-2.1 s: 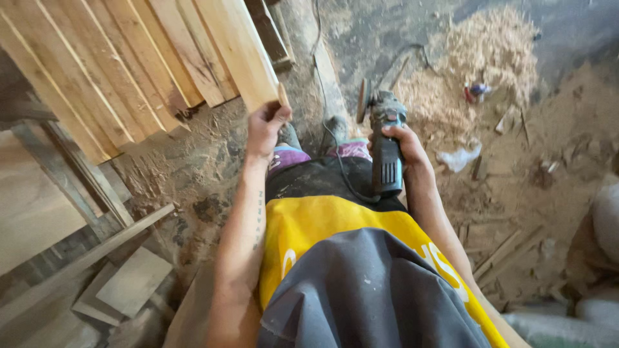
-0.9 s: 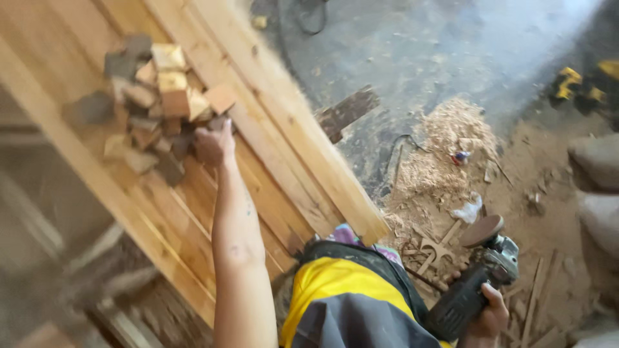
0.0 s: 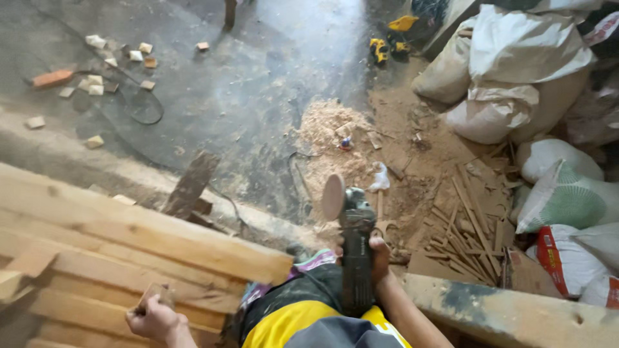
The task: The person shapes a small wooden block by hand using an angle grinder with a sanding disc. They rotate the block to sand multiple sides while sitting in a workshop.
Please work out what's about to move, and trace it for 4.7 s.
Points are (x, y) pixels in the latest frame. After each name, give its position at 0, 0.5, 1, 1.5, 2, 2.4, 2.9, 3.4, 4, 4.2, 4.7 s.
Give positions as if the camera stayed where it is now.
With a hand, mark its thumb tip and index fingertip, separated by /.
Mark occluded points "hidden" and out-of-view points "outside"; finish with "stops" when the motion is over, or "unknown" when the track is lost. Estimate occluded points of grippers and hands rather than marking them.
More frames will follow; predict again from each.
angle grinder with sanding disc: (356, 237) (379, 229) (365, 234) (333, 236) (319, 235) (319, 237) (324, 234) (323, 234) (335, 227) (331, 229) (318, 236)
small pyramid-shaped wooden block: (155, 298) (245, 272) (275, 262) (286, 255) (283, 249) (283, 250) (284, 249) (282, 248) (278, 259) (281, 251) (281, 248)
left hand: (153, 293)/(146, 300) (256, 270)/(242, 269) (284, 253)/(263, 262) (298, 265)/(272, 257) (294, 259)/(268, 254) (293, 260)/(269, 252) (295, 259)/(268, 252) (295, 262)/(269, 253) (294, 264)/(266, 269) (288, 261)/(268, 257) (286, 262)/(273, 254)
right hand: (374, 238)/(343, 231) (400, 219)/(372, 223) (387, 224)/(352, 233) (339, 255)/(328, 235) (328, 251)/(313, 214) (325, 253)/(314, 217) (327, 250)/(319, 213) (326, 250)/(319, 214) (337, 242)/(332, 208) (334, 245)/(327, 209) (321, 253)/(312, 216)

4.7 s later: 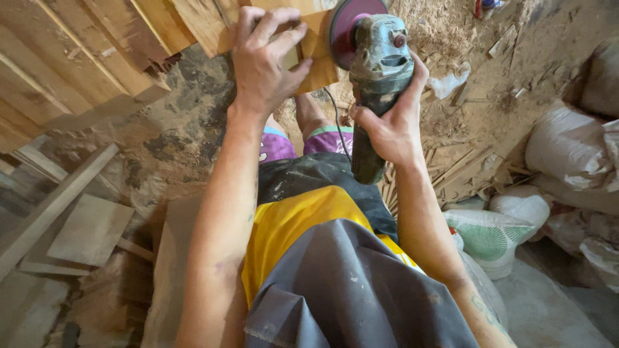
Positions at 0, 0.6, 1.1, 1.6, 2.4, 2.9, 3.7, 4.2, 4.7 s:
angle grinder with sanding disc: (378, 85) (387, 82) (394, 94) (415, 109) (374, 94) (384, 97) (405, 104) (385, 96) (370, 91)
small pyramid-shaped wooden block: (318, 36) (317, 33) (322, 37) (311, 44) (316, 44) (318, 43) (304, 35) (313, 42) (313, 43)
left hand: (302, 59)/(302, 29) (304, 57)/(301, 28) (306, 64)/(306, 32) (328, 74)/(288, 35) (307, 64)/(296, 23) (308, 65)/(295, 25) (287, 54)/outside (308, 68)/(297, 21) (304, 66)/(304, 29)
right hand: (355, 107)/(405, 53) (364, 102)/(418, 52) (375, 112)/(421, 62) (392, 124)/(440, 88) (354, 114)/(405, 58) (363, 115)/(412, 66) (384, 119)/(434, 77) (364, 117)/(418, 65) (352, 112)/(399, 57)

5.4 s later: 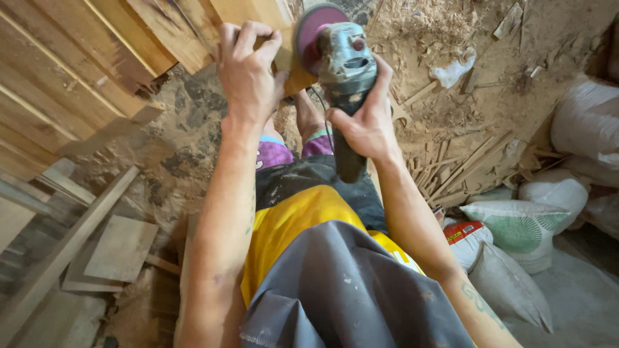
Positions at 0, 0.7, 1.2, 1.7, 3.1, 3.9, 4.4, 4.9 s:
angle grinder with sanding disc: (346, 87) (367, 85) (376, 102) (363, 96) (362, 105) (357, 103) (356, 93) (359, 94)
left hand: (284, 69)/(279, 35) (278, 70)/(283, 36) (287, 68)/(270, 26) (283, 67)/(270, 29) (258, 63)/(268, 28) (277, 71)/(271, 34) (283, 75)/(281, 36) (282, 74)/(280, 36)
right hand: (336, 110)/(376, 52) (350, 101)/(394, 53) (377, 116)/(381, 76) (360, 96)/(352, 77) (357, 98)/(351, 83) (355, 93)/(351, 75) (353, 85)/(348, 67) (353, 83)/(348, 66)

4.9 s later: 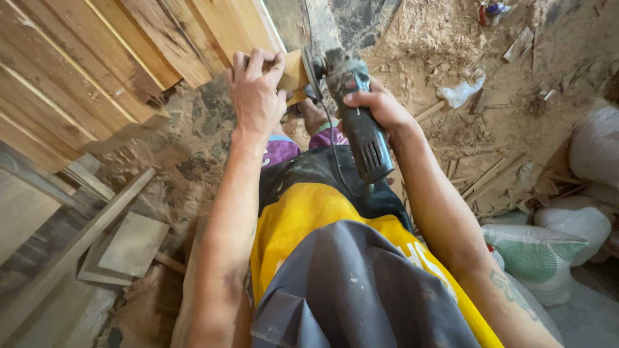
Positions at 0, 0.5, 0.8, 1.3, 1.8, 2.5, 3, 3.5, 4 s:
small pyramid-shaped wooden block: (291, 71) (278, 67) (284, 67) (287, 66) (286, 70) (272, 60) (292, 65) stops
left hand: (285, 90)/(283, 57) (273, 90)/(256, 44) (279, 90)/(267, 53) (274, 86)/(275, 56) (272, 79)/(274, 58) (267, 85)/(254, 40) (285, 86)/(278, 55) (285, 86)/(283, 56) (285, 85)/(278, 52)
right hand: (350, 98)/(346, 83) (359, 105)/(356, 91) (350, 102)/(347, 86) (346, 96)/(340, 82) (344, 93)/(341, 79) (361, 106)/(357, 94) (351, 101)/(348, 87) (351, 97)/(345, 85) (347, 104)/(342, 96)

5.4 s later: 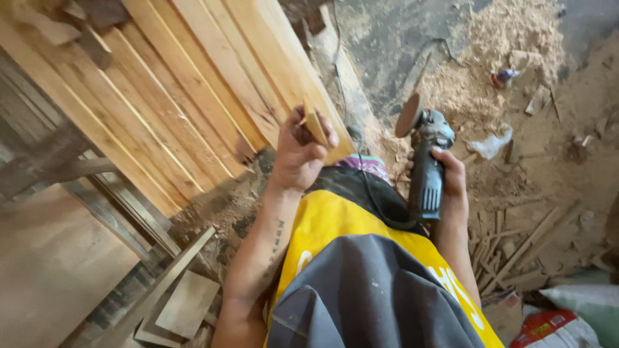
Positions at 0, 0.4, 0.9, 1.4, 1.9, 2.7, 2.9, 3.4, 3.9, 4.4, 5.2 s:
angle grinder with sanding disc: (427, 159) (406, 151) (401, 148) (412, 180) (441, 195) (386, 153) (382, 148) (383, 148) (379, 149) (376, 148) (396, 146)
small pyramid-shaped wooden block: (315, 127) (311, 90) hidden hidden hidden hidden hidden hidden hidden hidden hidden
small pyramid-shaped wooden block: hidden outside outside outside (325, 130) (339, 133) stops
left hand: (325, 144)/(318, 106) (315, 85)/(314, 84) outside outside (321, 134)/(312, 114) (342, 148)/(323, 128) stops
right hand: (436, 148)/(415, 144) (414, 140)/(396, 138) (409, 140)/(395, 131) (422, 182)/(407, 164) (467, 199)/(441, 168) (382, 169)/(398, 127) (376, 167)/(396, 125) (382, 163)/(395, 123) (374, 164)/(393, 123) (373, 163)/(392, 122) (387, 161)/(412, 121)

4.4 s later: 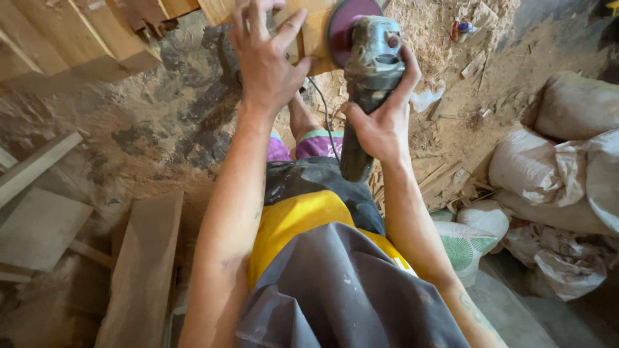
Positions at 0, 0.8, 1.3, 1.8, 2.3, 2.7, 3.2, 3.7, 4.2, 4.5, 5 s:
angle grinder with sanding disc: (369, 85) (394, 91) (374, 83) (383, 82) (386, 88) (375, 76) (393, 92) (380, 88) (374, 86) (372, 84) (386, 88)
small pyramid-shaped wooden block: (318, 32) (318, 29) (321, 35) (326, 30) (324, 28) (320, 30) (315, 15) (321, 31) (318, 33) (319, 31) (316, 36)
left hand: (314, 57)/(304, 10) (316, 56)/(299, 12) (308, 56)/(306, 12) (315, 55)/(308, 6) (310, 54)/(306, 7) (311, 51)/(310, 9) (312, 36)/outside (308, 52)/(307, 10) (308, 53)/(305, 11) (306, 51)/(306, 10) (294, 50)/(304, 7)
right hand: (355, 104)/(411, 52) (374, 108)/(432, 62) (354, 104)/(412, 49) (367, 104)/(423, 49) (366, 104)/(420, 52) (360, 96)/(414, 45) (377, 104)/(432, 58) (360, 104)/(418, 51) (353, 105)/(409, 51) (355, 103)/(411, 53) (369, 103)/(426, 56)

